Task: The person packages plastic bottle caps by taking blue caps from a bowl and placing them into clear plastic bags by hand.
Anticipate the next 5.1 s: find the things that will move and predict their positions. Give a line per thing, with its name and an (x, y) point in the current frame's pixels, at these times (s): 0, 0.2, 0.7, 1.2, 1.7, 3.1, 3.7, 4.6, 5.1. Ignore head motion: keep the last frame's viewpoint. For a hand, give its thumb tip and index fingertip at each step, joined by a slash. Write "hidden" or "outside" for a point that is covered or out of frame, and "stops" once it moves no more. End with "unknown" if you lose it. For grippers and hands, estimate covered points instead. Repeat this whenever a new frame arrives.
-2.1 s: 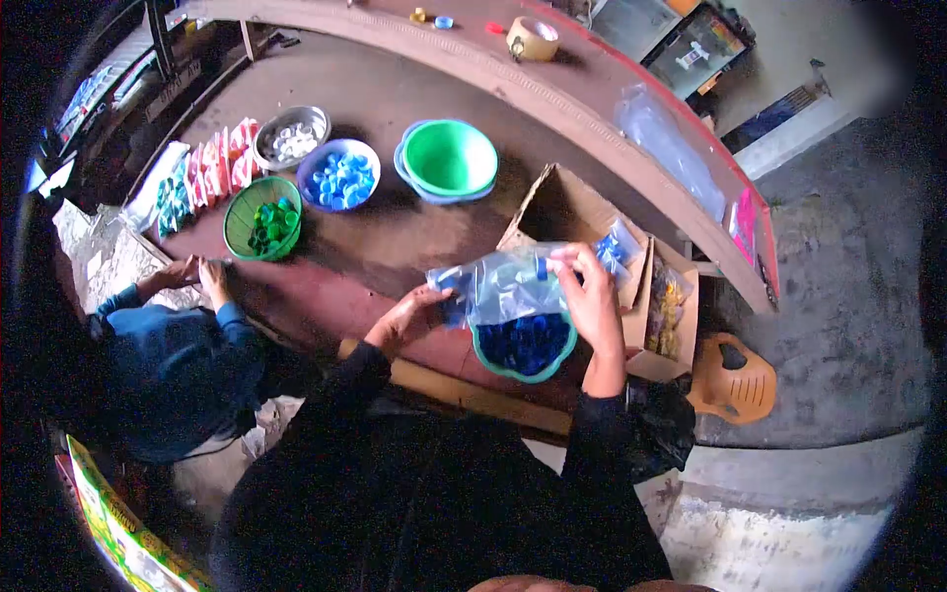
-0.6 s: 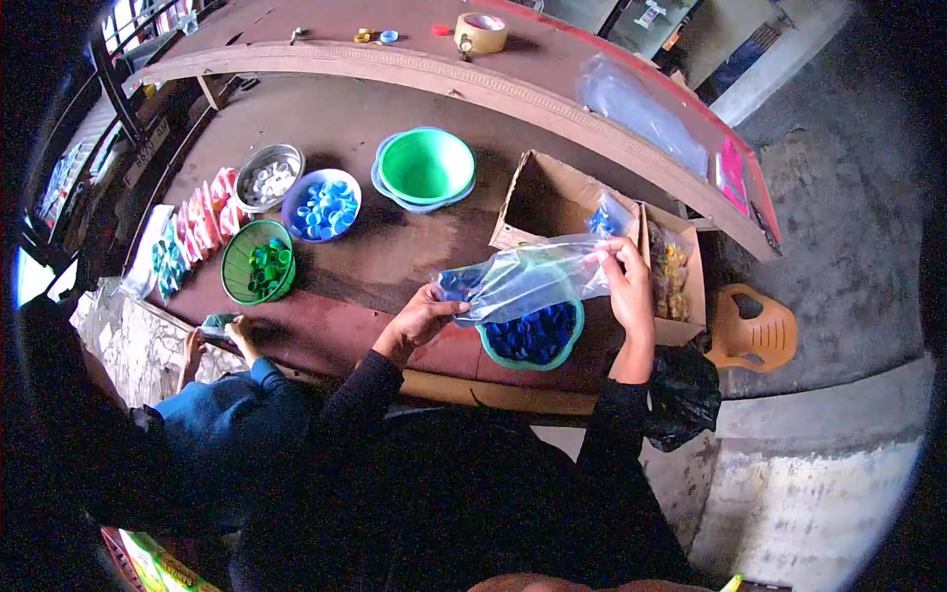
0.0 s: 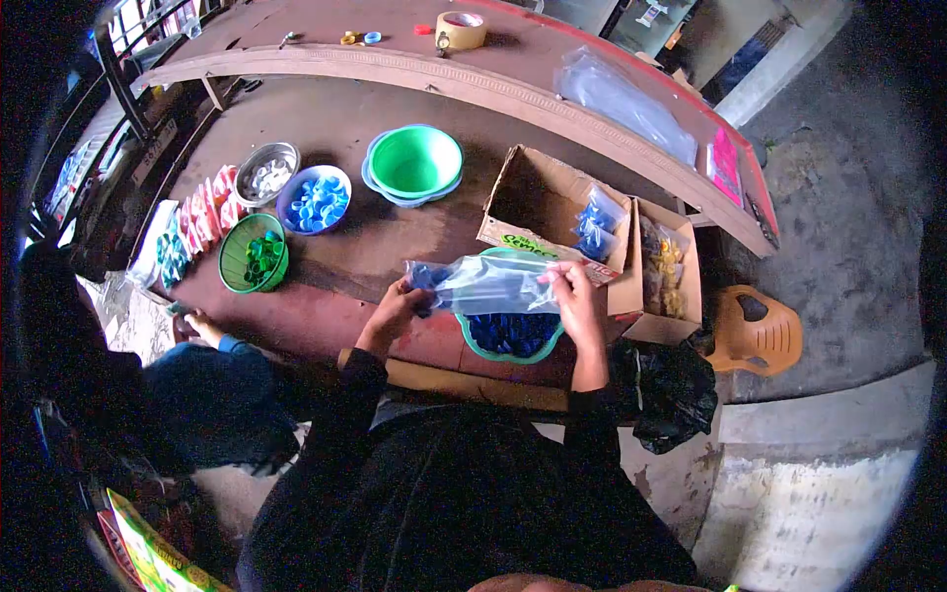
clear plastic bag with blue caps: (481, 286) (454, 308) (440, 325) (404, 292) (410, 293) (385, 280) (374, 264) (363, 306) (409, 344)
left hand: (433, 294)/(438, 281) (413, 290)/(406, 274) (488, 366)/(479, 336) (383, 276)/(372, 263) (426, 311)/(436, 302) (404, 316)/(415, 292) (353, 256)/(368, 226) (397, 309)/(394, 281) (451, 361)/(452, 337)
right hand: (551, 273)/(550, 272) (505, 305)/(506, 304) (488, 347)/(484, 340) (523, 313)/(519, 309) (482, 310)/(476, 295) (465, 294)/(468, 281) (432, 313)/(426, 314) (501, 333)/(497, 329) (477, 315)/(471, 289)

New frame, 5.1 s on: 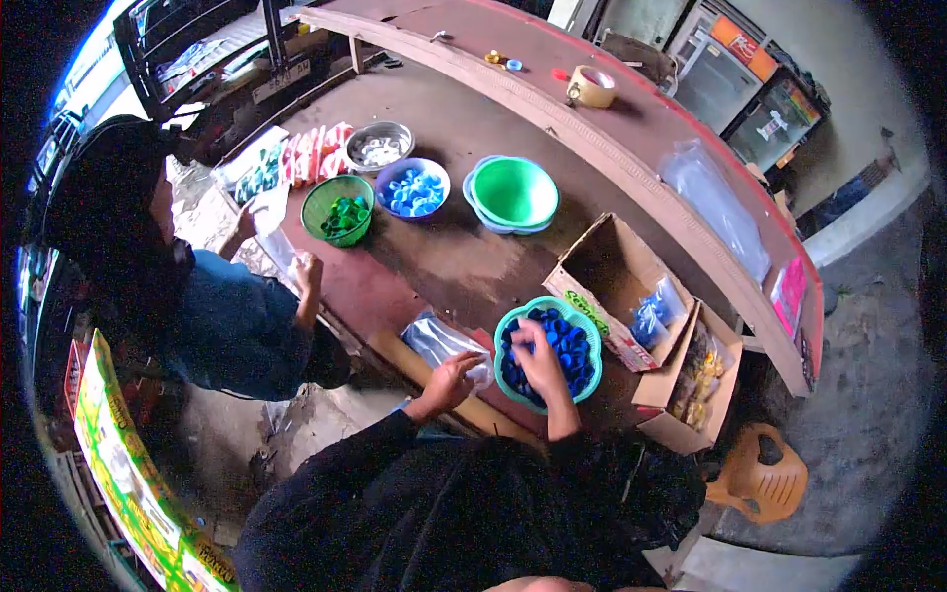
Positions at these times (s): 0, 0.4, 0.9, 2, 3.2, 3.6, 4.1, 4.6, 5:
clear plastic bag with blue caps: (442, 346) (443, 341) (466, 338) (491, 312) (504, 290) (443, 314) (432, 327) (431, 326) (442, 322)
left hand: (472, 378)/(483, 358) (461, 369)/(474, 350) (463, 342)/(475, 332) (476, 358)/(486, 358) (498, 276)/(508, 259) (404, 324)/(401, 308) (387, 341)/(380, 328) (388, 340)/(379, 331) (396, 342)/(392, 325)
right hand: (514, 347)/(519, 322) (479, 359)/(472, 329) (512, 348)/(522, 330) (545, 326)/(551, 313) (560, 369)/(568, 357) (557, 378)/(564, 367) (547, 375)/(554, 360) stops

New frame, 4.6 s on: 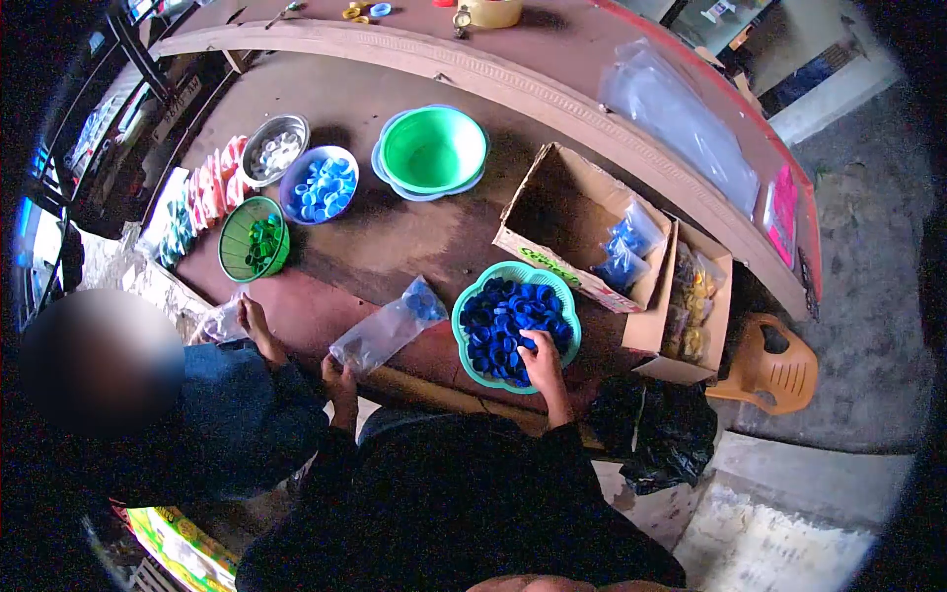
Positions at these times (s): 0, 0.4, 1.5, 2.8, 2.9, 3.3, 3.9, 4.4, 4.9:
clear plastic bag with blue caps: (386, 327) (393, 327) (452, 353) (470, 332) (462, 329) (453, 325) (463, 329) (470, 321) (477, 307)
left hand: (349, 358)/(337, 351) (354, 365)/(343, 350) (463, 366)/(474, 337) (453, 328)/(475, 302) (445, 321)/(470, 295) (434, 314)/(460, 289) (451, 317)/(469, 294) (457, 309)/(478, 286) (468, 290)/(478, 268)
right hand: (521, 348)/(525, 332) (520, 350)/(525, 334) (505, 367)/(505, 354) (517, 322)/(516, 313) (535, 304)/(534, 299) (499, 322)/(503, 317) (512, 311)/(518, 300) (502, 318)/(504, 308) (477, 325)/(485, 305)

